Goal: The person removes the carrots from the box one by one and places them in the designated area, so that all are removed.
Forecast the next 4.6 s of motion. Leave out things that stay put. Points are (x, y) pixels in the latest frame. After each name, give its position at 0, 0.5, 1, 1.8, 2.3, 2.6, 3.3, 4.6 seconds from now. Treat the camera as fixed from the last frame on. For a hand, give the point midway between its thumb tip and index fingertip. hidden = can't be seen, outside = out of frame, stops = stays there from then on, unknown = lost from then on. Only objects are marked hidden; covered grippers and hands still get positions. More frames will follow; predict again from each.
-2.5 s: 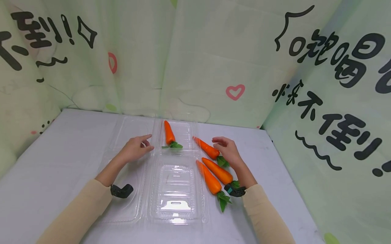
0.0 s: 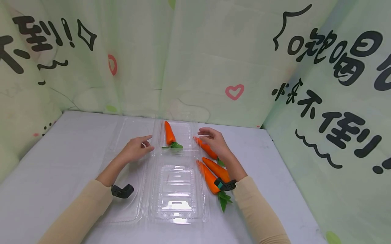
right hand: (204, 133) (202, 133) (200, 133) (194, 132) (191, 132) (189, 132) (184, 132) (181, 133)

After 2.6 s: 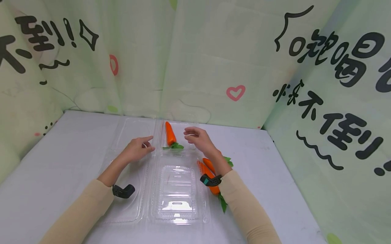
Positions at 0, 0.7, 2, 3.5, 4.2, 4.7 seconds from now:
right hand: (190, 133) (185, 132) (181, 133) (176, 136) (177, 135) (179, 134)

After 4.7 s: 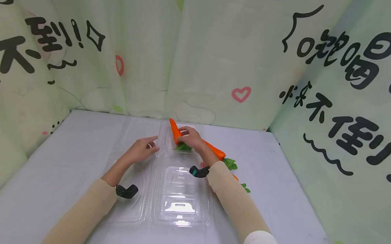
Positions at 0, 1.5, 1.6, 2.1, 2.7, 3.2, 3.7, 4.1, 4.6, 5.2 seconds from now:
orange toy carrot with green leaves: (177, 134) (186, 131) (187, 131) (194, 130) (200, 132) (205, 135) (213, 135) (217, 138) (220, 142) (219, 143)
right hand: (183, 134) (195, 132) (196, 132) (202, 132) (208, 132) (214, 135) (222, 136) (226, 138) (230, 142) (230, 143)

